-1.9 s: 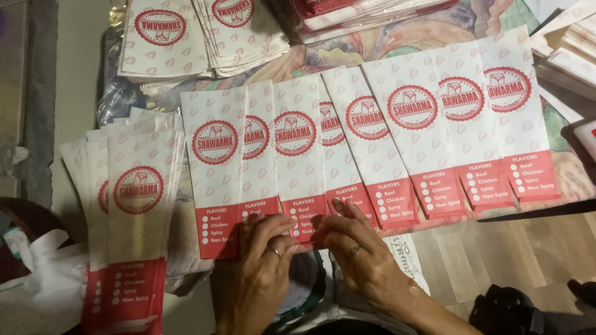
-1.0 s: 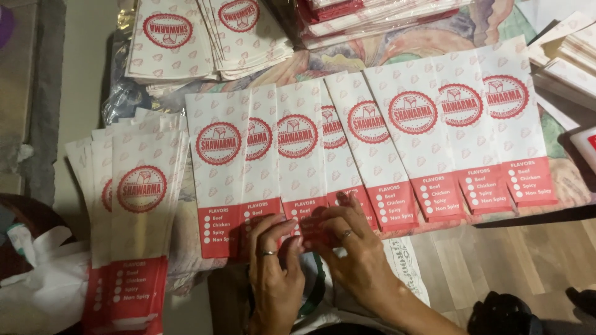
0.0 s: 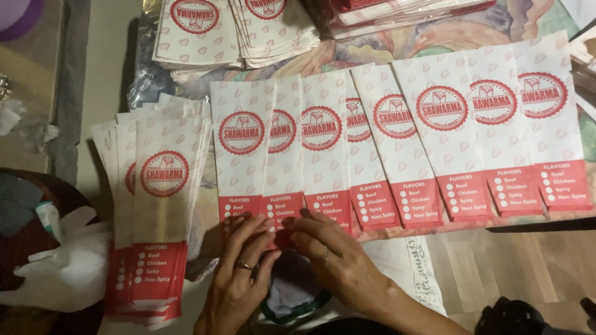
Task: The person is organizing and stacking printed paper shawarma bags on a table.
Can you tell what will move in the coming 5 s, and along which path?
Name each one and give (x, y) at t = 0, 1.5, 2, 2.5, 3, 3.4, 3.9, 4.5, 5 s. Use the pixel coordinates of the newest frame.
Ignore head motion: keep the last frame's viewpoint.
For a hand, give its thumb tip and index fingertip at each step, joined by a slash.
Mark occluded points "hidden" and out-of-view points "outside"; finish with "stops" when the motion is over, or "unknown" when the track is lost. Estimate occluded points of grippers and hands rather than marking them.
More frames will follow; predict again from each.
left hand: (277, 248)/(273, 232) (278, 235)/(261, 225) (259, 241)/(256, 231) (232, 258)/(222, 239) (232, 252)/(232, 252) (239, 257)/(237, 249) (235, 258)/(234, 249) (232, 246)/(227, 248) (232, 246)/(218, 237)
right hand: (301, 252)/(294, 236) (297, 233)/(295, 227) (295, 235)/(294, 237) (303, 243)/(287, 236) (257, 262)/(250, 247) (258, 264)/(253, 249) (254, 254)/(249, 240) (256, 241)/(257, 248) (244, 242)/(243, 239)

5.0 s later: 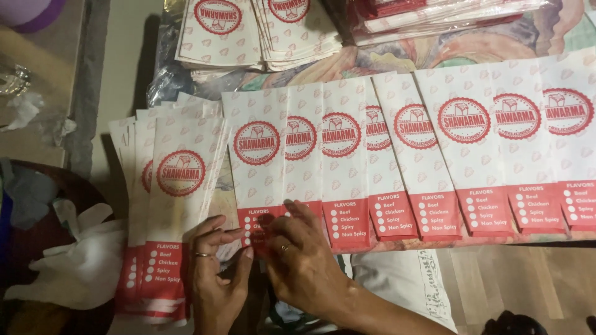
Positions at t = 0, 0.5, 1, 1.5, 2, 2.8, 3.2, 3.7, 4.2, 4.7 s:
bunch of red and white shawarma bags: (410, 155) (410, 155) (410, 155) (410, 155) (410, 149) (379, 174) (366, 181) (357, 177) (374, 169) (381, 169)
red and white shawarma bag: (258, 173) (257, 173) (255, 175) (258, 170) (269, 161) (361, 179) (341, 179) (319, 164) hidden hidden
left hand: (247, 250)/(234, 240) (239, 247)/(232, 240) (250, 249)/(220, 237) (238, 243)/(237, 239) (262, 210)/(255, 219) (356, 195)/(307, 146) (340, 187)/(287, 148) (306, 159)/(288, 136) (342, 174)/(316, 136) (379, 176)/(335, 133)
right hand: (262, 248)/(261, 244) (268, 241)/(269, 241) (268, 246)/(267, 246) (284, 247)/(271, 238) (532, 180)/(565, 160) (448, 214)/(482, 164) (469, 199)/(502, 149) (505, 190)/(531, 146) (505, 195)/(555, 149) (419, 203)/(450, 158)

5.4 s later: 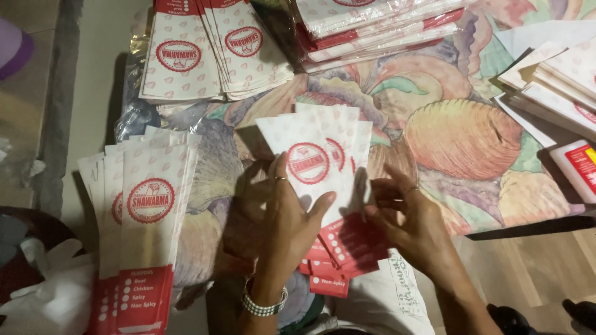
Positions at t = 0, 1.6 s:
bunch of red and white shawarma bags: (324, 191) (301, 167)
left hand: (332, 192)/(284, 149) (303, 181)/(280, 143)
right hand: (367, 211)/(385, 166) (417, 201)/(420, 187)

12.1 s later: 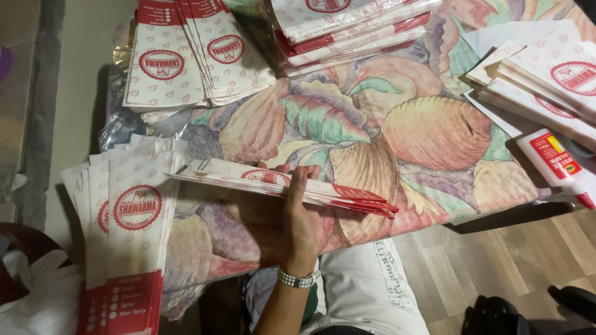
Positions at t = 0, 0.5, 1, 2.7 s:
bunch of red and white shawarma bags: (284, 184) (302, 192) (319, 202) (334, 205)
left hand: (298, 171)/(307, 167) (319, 172)/(304, 167) (258, 213)/(186, 182) (289, 221)/(245, 180)

